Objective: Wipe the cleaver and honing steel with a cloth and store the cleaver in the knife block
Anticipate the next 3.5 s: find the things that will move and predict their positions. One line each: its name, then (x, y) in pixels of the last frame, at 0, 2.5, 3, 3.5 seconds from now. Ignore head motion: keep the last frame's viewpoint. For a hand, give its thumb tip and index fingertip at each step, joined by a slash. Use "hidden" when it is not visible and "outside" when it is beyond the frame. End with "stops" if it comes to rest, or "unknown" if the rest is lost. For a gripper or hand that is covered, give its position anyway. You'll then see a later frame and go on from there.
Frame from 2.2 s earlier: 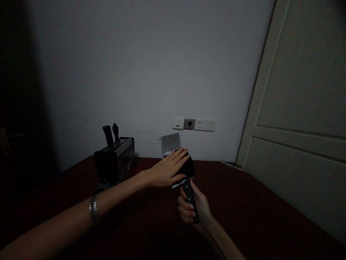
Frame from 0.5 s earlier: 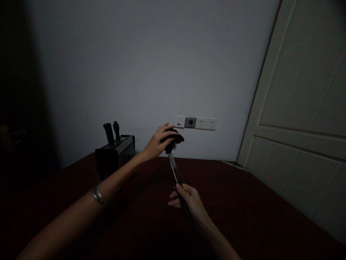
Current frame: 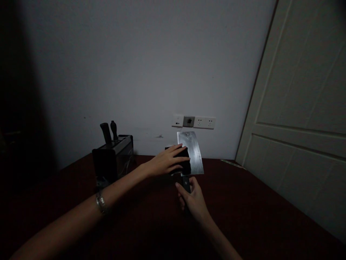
steel cleaver with black handle: (189, 166) (188, 168) (167, 152) (148, 138)
black and white cloth: (180, 160) (169, 203) (169, 203) hidden
left hand: (182, 167)/(191, 160) (169, 186)/(176, 180) (163, 193)/(183, 178) (147, 151)/(163, 139)

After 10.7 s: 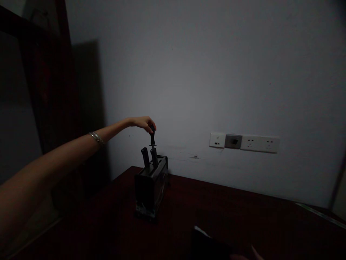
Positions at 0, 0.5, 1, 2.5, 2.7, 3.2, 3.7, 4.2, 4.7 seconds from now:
black and white cloth: (210, 246) (210, 246) (210, 246) (210, 246) (210, 246) (210, 246) (210, 246) (207, 228) (225, 234)
honing steel with black handle: (153, 147) (152, 128) (164, 116) (254, 227) (254, 219) (242, 224) (246, 228) (239, 241) (232, 245)
left hand: (152, 133)/(156, 131) (151, 110)/(156, 109) (160, 92)/(166, 91) outside outside outside (198, 238)/(190, 216) (208, 233)/(205, 227) (222, 228)/(228, 248)

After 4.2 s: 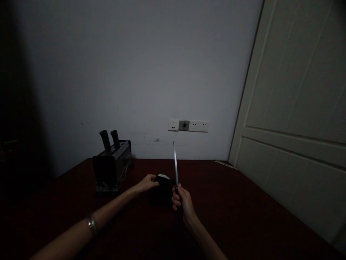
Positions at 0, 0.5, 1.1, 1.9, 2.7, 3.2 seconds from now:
black and white cloth: (163, 188) (174, 186) (176, 188) (172, 162) (171, 180) (173, 191)
honing steel with black handle: (177, 178) (173, 182) (172, 182) (172, 185) (174, 180) (172, 182)
left hand: (161, 185)/(160, 184) (169, 177)/(171, 186) (176, 186)/(175, 188) (173, 156)/(169, 160) (170, 176)/(171, 177) (174, 189)/(174, 189)
right hand: (179, 184)/(173, 190) (176, 187)/(170, 194) (175, 188)/(171, 197) (174, 188)/(169, 199) (175, 187)/(171, 195) (174, 189)/(170, 199)

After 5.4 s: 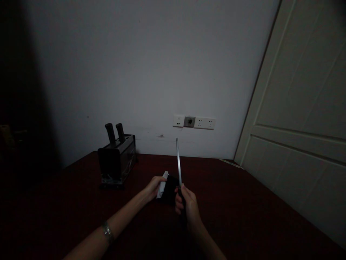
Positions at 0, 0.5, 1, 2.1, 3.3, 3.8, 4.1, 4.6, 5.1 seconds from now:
black and white cloth: (168, 187) (166, 187) (165, 187) hidden (172, 185) (170, 165) (166, 148) (171, 168) (177, 179)
honing steel with black handle: (180, 178) (179, 176) (179, 177) (173, 182) (173, 181) (174, 182) (171, 182) (177, 179) (178, 177)
right hand: (182, 184)/(176, 191) (182, 183)/(175, 190) (180, 184)/(180, 190) (177, 188)/(176, 194) (177, 188)/(175, 197) (177, 185)/(176, 195) (175, 188)/(173, 197) (180, 185)/(179, 192) (181, 184)/(181, 190)

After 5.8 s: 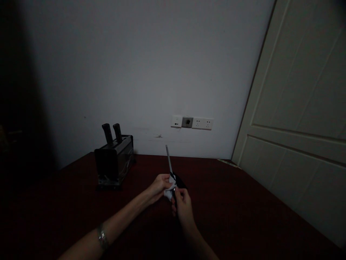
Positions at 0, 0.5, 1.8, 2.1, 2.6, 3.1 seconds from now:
black and white cloth: (173, 186) (173, 183) (160, 157) (160, 164) (170, 173) (175, 184)
honing steel with black handle: (173, 181) (175, 179) (176, 174) (178, 166) (182, 161) (181, 160)
left hand: (176, 187)/(176, 183) (178, 180)/(178, 176) (157, 152)/(158, 152) (154, 154)/(160, 156) (172, 173)/(175, 168) (177, 186)/(183, 177)
right hand: (177, 186)/(176, 193) (178, 185)/(177, 193) (178, 183)/(172, 188) (179, 176)/(174, 177) (178, 178)/(177, 176) (181, 181)/(180, 173)

